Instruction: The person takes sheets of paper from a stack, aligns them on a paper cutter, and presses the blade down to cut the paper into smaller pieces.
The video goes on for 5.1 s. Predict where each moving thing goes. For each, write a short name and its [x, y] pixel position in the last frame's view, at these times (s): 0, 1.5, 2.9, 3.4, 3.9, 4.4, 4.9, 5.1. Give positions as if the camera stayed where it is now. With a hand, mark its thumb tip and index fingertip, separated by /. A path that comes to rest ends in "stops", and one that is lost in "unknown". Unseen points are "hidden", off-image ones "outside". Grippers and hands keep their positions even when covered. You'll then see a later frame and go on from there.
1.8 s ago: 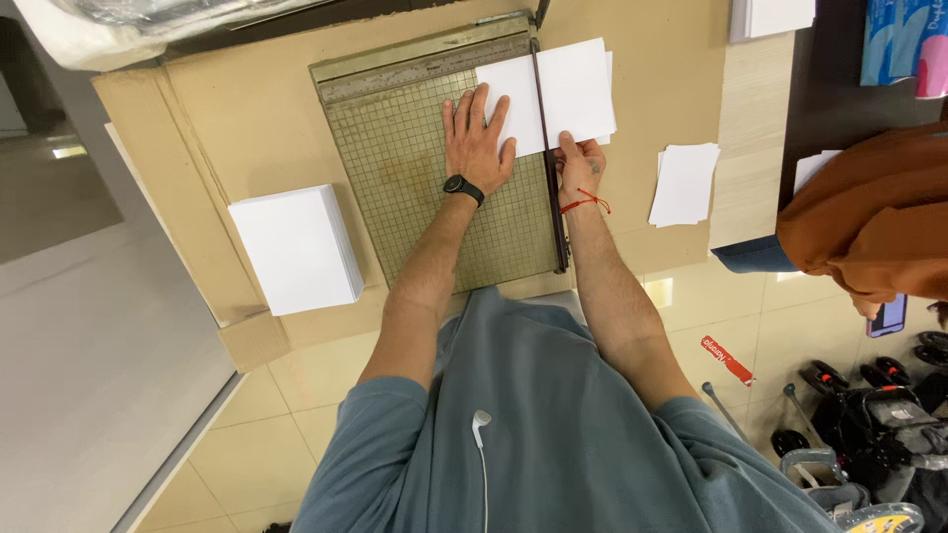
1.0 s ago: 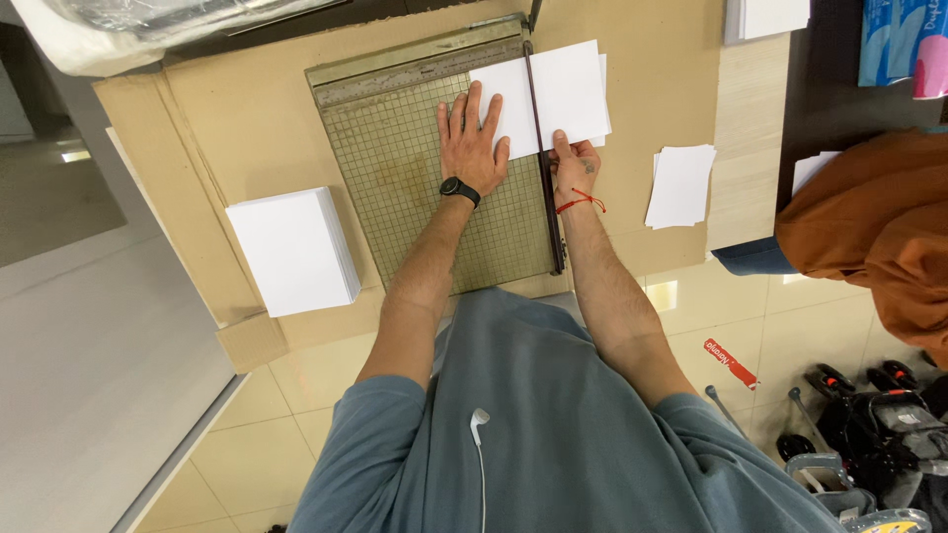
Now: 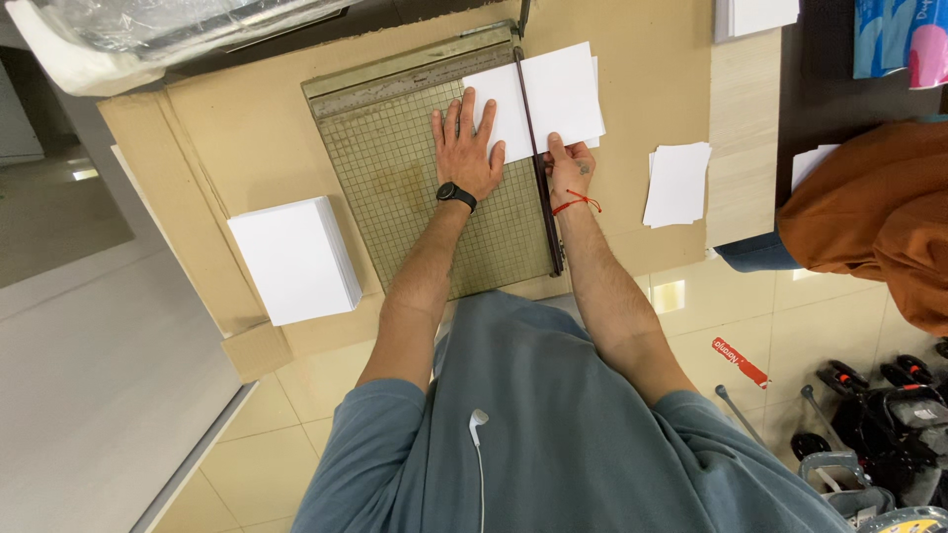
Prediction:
black paper cutter blade arm: [523, 16] [523, 16] [563, 146] [554, 158] [543, 148] [546, 154] [597, 68] outside
white paper sheets: [535, 101] [536, 87] [531, 87] [533, 93] [534, 95] [509, 97] [498, 87] [504, 82]
left hand: [503, 140]/[493, 98] [512, 121]/[500, 76] [517, 120]/[511, 80] [520, 125]/[513, 85] [519, 129]/[513, 90] [518, 126]/[512, 86] [516, 121]/[510, 81] [524, 114]/[517, 71]
right hand: [553, 130]/[557, 146] outside [566, 277]/[572, 265] [581, 329]/[589, 284] [563, 286]/[573, 257] [567, 294]/[579, 260] [640, 107]/[688, 102] outside

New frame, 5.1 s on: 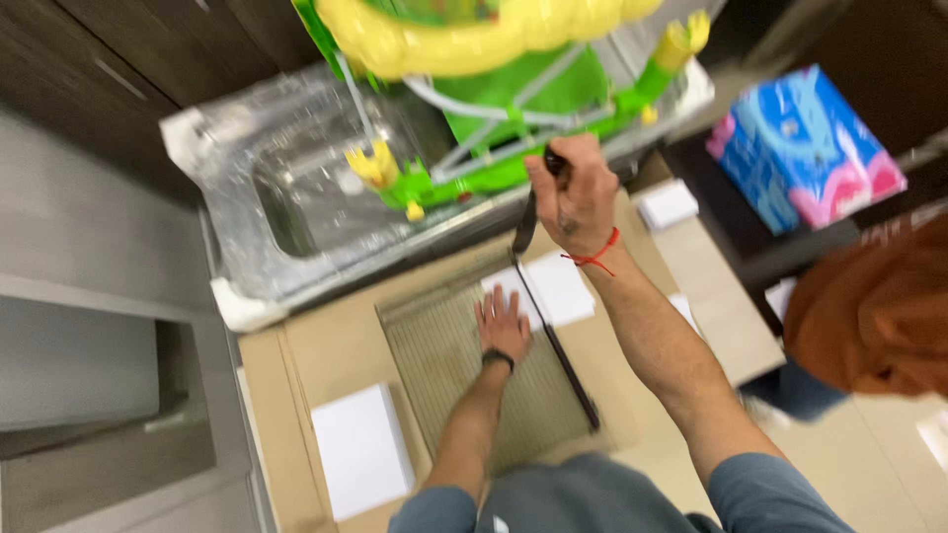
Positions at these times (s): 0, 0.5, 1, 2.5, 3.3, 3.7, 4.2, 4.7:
black paper cutter blade arm: [530, 212] [487, 142] [471, 137] hidden hidden hidden hidden hidden
white paper sheets: [511, 293] [510, 294] [529, 297] [627, 368] [668, 422] [546, 420] [514, 418] [515, 412]
left hand: [531, 312]/[518, 285] [513, 307]/[505, 277] [518, 322]/[508, 288] [618, 374]/[609, 335] [638, 418]/[637, 411] [507, 430]/[514, 425] [493, 427]/[495, 419] [499, 422]/[498, 411]
right hand: [529, 161]/[555, 141] [444, 53]/outside [543, 292]/[545, 284] [675, 436]/[673, 445] [699, 430]/[698, 421] [584, 411]/[576, 408] [538, 408]/[530, 402] [534, 404]/[526, 395]

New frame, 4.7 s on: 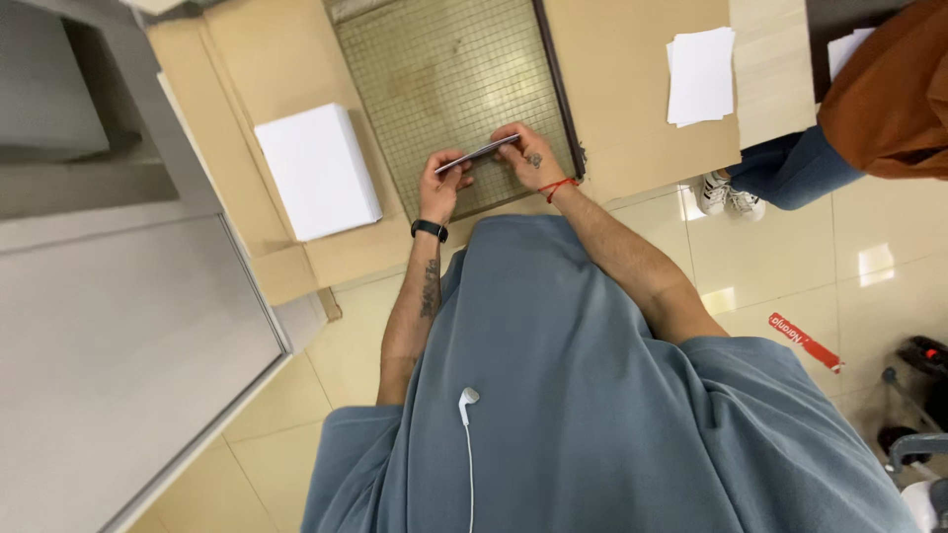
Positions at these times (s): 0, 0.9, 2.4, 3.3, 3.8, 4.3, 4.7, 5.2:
white paper sheets: [477, 152] [694, 116] [667, 165] [505, 131] [506, 118] stops
left hand: [459, 162]/[458, 150] [669, 88]/[685, 69] [639, 160]/[635, 150] [484, 144]/[482, 136] [494, 133]/[479, 121] [472, 123]/[476, 121] [478, 130]/[475, 118] [479, 128]/[482, 119]
right hand: [499, 144]/[492, 133] [702, 141]/[696, 153] [686, 168]/[692, 154] [531, 118]/[524, 112] [524, 114]/[523, 104] [537, 88]/[520, 102] [531, 106]/[521, 100] [529, 103]/[520, 101]

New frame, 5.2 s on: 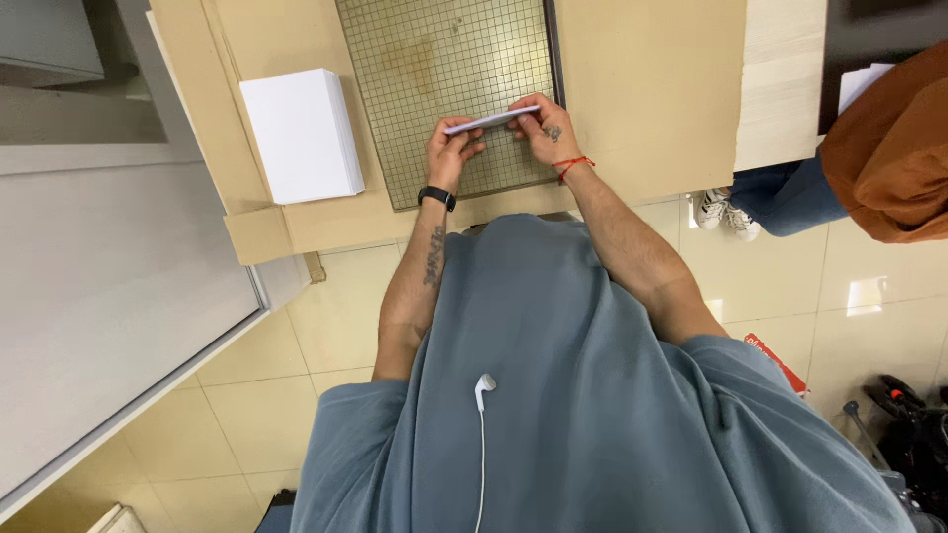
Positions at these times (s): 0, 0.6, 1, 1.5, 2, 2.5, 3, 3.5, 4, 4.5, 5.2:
white paper sheets: [492, 120] [497, 117] [491, 107] [499, 115] [513, 115] [650, 104] [701, 99] [697, 103] [689, 105] [695, 97] [699, 86]
left hand: [468, 129]/[470, 120] [467, 127]/[460, 113] [476, 114]/[478, 114] [479, 123]/[486, 116] [488, 122]/[487, 119] [627, 112]/[616, 117] [677, 111]/[669, 103] [673, 117]/[662, 90] [662, 117]/[654, 90] [677, 107]/[656, 96] [507, 158]/[515, 171]
right hand: [519, 112]/[509, 108] [522, 114]/[516, 107] [516, 115]/[521, 96] [511, 113]/[501, 108] [536, 123]/[536, 121] [677, 117]/[678, 112] [736, 108]/[729, 98] [730, 114]/[726, 107] [719, 117]/[725, 110] [723, 108]/[733, 109] [522, 164]/[540, 180]

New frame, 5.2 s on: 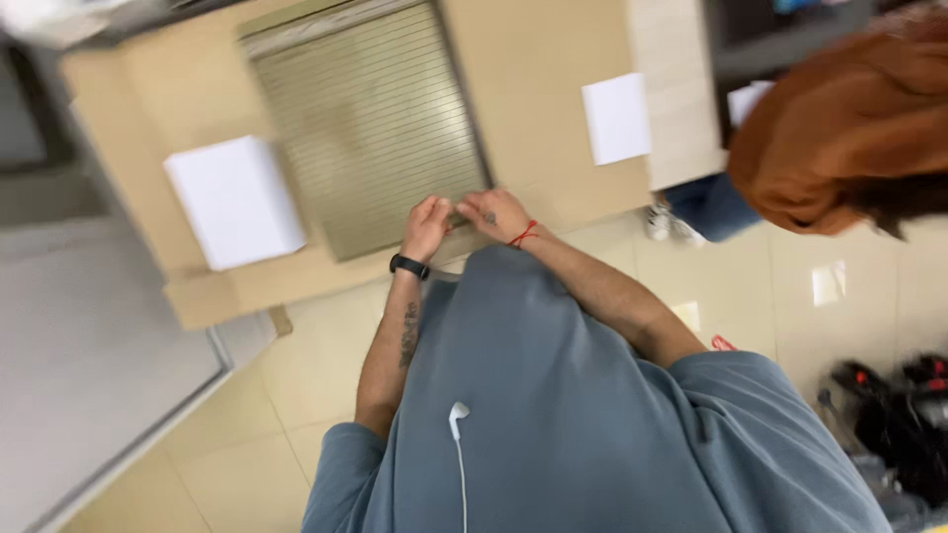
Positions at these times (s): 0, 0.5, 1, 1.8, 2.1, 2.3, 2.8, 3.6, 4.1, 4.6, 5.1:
white paper sheets: hidden hidden [242, 210] [240, 194] [240, 197] [241, 196] [249, 202] [245, 194] stops
left hand: [445, 198]/[455, 208] [286, 278]/[281, 310] [251, 294]/[253, 322] [245, 285]/[242, 313] [246, 282]/[245, 307] [254, 266]/[258, 263] [246, 237]/[259, 237] [243, 236]/[254, 232] [243, 235]/[253, 231] [247, 235]/[257, 231] [246, 240]/[231, 251]
right hand: [455, 204]/[475, 216] [291, 250]/[299, 245] [281, 242]/[260, 220] [272, 241]/[260, 215] [267, 237]/[264, 217] [270, 231]/[264, 213] [285, 235]/[273, 197] [277, 231]/[268, 196] [276, 230]/[267, 196] [270, 225]/[259, 199] [287, 230]/[272, 194]

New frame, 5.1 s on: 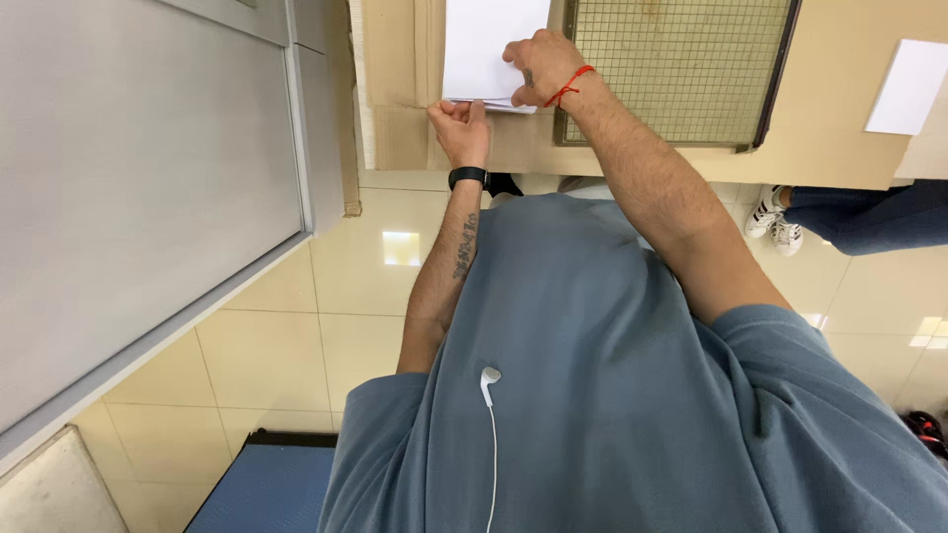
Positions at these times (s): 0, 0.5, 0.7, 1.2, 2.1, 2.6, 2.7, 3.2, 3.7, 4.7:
white paper sheets: [492, 44] [492, 46] [493, 45] [494, 38] [488, 37] [490, 31] [490, 32] [643, 83] [763, 85] [760, 26]
left hand: [476, 101]/[455, 108] [478, 101]/[456, 109] [478, 101]/[456, 109] [482, 94]/[468, 106] [475, 97]/[483, 99] [483, 92]/[480, 120] [476, 94]/[481, 113] [571, 96]/[574, 94] [696, 86]/[702, 82] [698, 49]/[681, 76]
right hand: [513, 105]/[507, 57] [517, 110]/[510, 59] [515, 111]/[511, 59] [508, 105]/[512, 64] [508, 110]/[509, 60] [522, 113]/[512, 74] [526, 100]/[518, 75] [699, 93]/[700, 89] [821, 86]/[814, 76] [821, 40]/[827, 23]

